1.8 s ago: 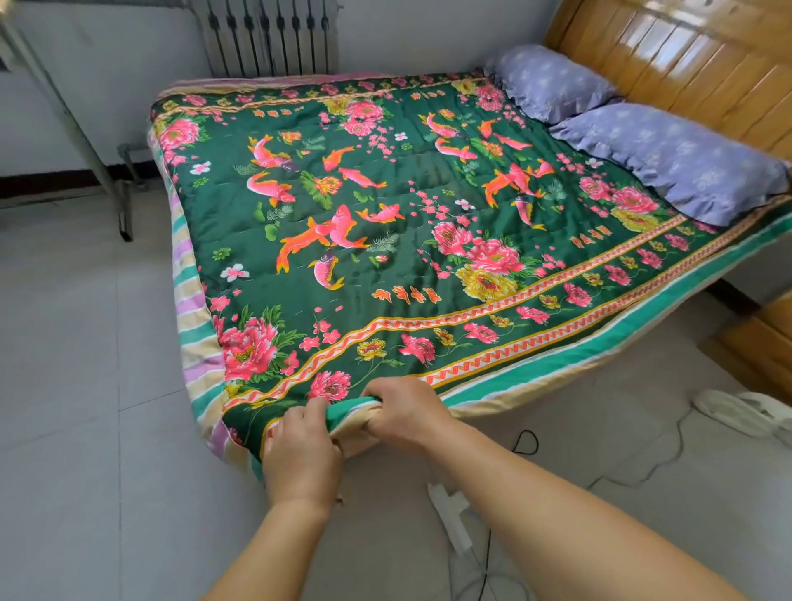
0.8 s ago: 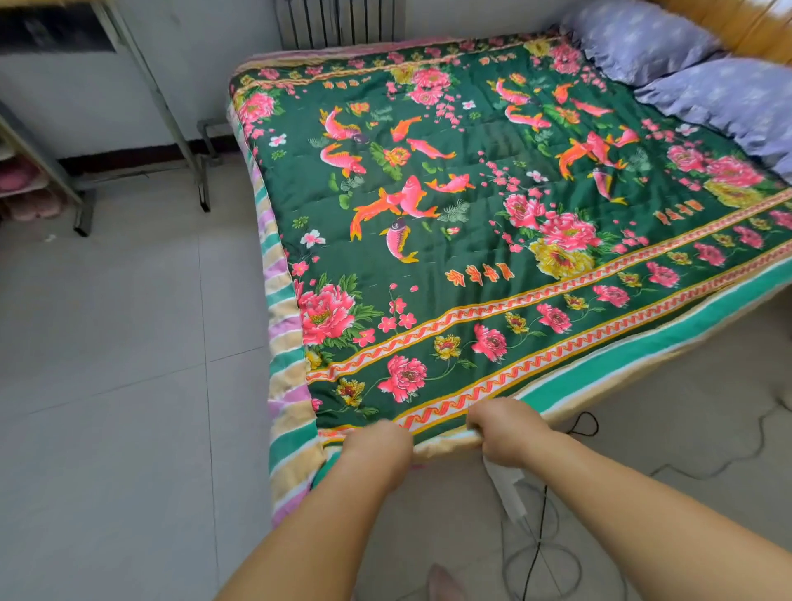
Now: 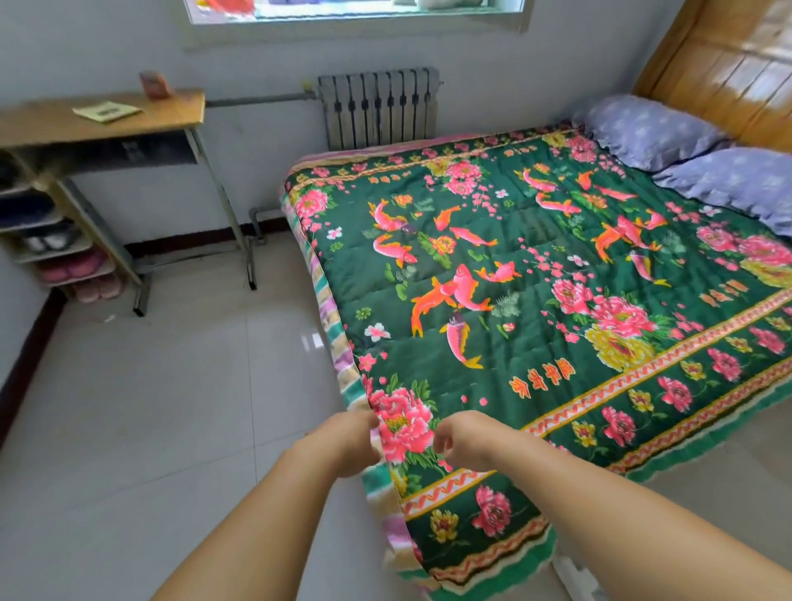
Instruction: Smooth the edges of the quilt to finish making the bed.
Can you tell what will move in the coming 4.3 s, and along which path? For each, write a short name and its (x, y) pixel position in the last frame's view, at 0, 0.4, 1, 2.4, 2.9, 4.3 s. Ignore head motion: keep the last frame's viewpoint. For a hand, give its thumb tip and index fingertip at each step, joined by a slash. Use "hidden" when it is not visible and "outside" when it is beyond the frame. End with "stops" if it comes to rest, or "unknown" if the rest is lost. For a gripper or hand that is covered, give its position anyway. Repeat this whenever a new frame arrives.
green floral koi quilt with striped edging: (526, 254) (526, 254) (526, 254) (526, 254) (414, 167) (376, 163)
left hand: (377, 448)/(381, 418) (343, 330)/(348, 315) (296, 215)/(306, 209) (345, 163)/(351, 160) (341, 161)/(336, 163) (310, 156)/(299, 154)
right hand: (447, 449)/(433, 450) (414, 346)/(406, 351) (354, 241)/(351, 249) (408, 172)/(421, 180) (369, 140)/(373, 148) (347, 168)/(357, 169)

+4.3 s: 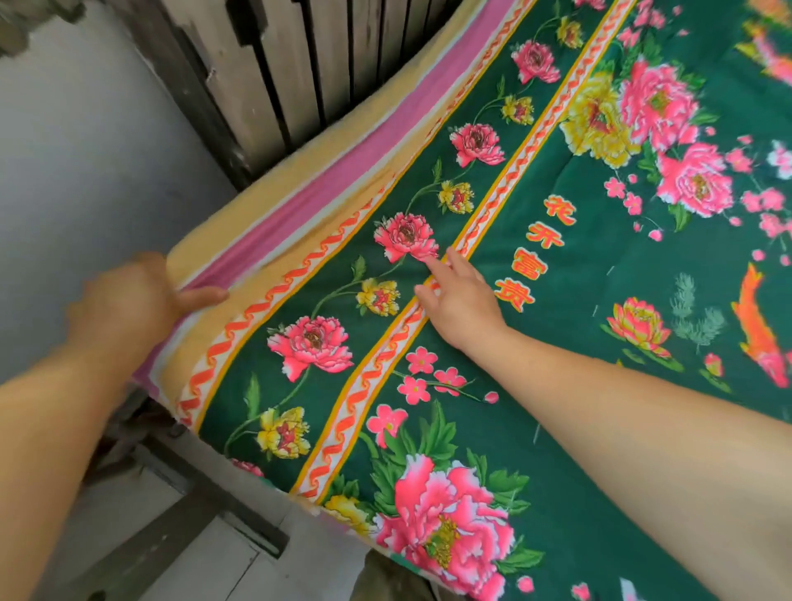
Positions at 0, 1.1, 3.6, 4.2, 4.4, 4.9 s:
green floral koi quilt with striped edging: (594, 285) (610, 388) outside outside outside outside
left hand: (238, 289)/(171, 291) (360, 515)/(364, 511) outside outside outside outside
right hand: (418, 281)/(427, 252) (446, 531)/(445, 462) outside outside outside outside

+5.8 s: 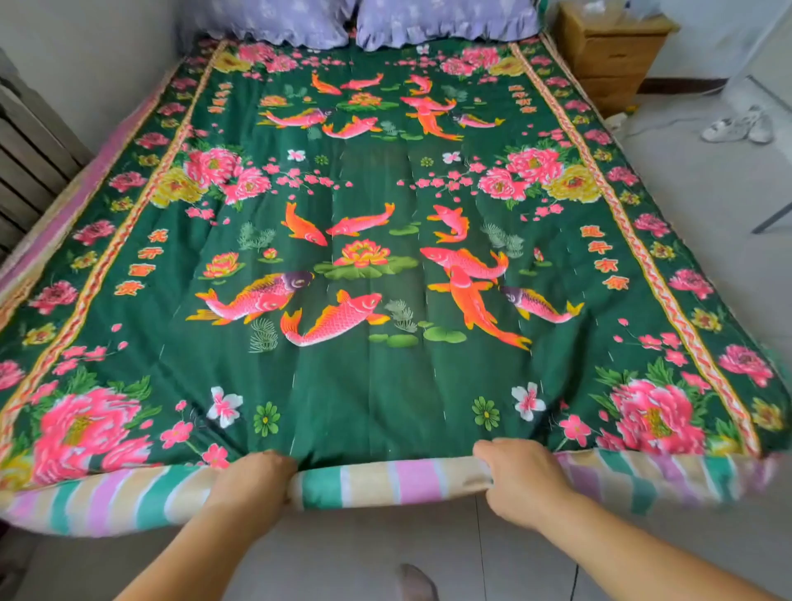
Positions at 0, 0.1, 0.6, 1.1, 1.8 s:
green floral koi quilt with striped edging: (369, 217) (369, 223) (391, 254) (454, 236) (499, 235)
left hand: (279, 487)/(289, 478) (281, 487)/(293, 478) (469, 490)/(474, 413) (487, 469)/(485, 459) (496, 476)/(487, 478)
right hand: (498, 469)/(489, 465) (496, 472)/(484, 467) (494, 467)/(480, 441) (655, 467)/(634, 431) (760, 459)/(731, 455)

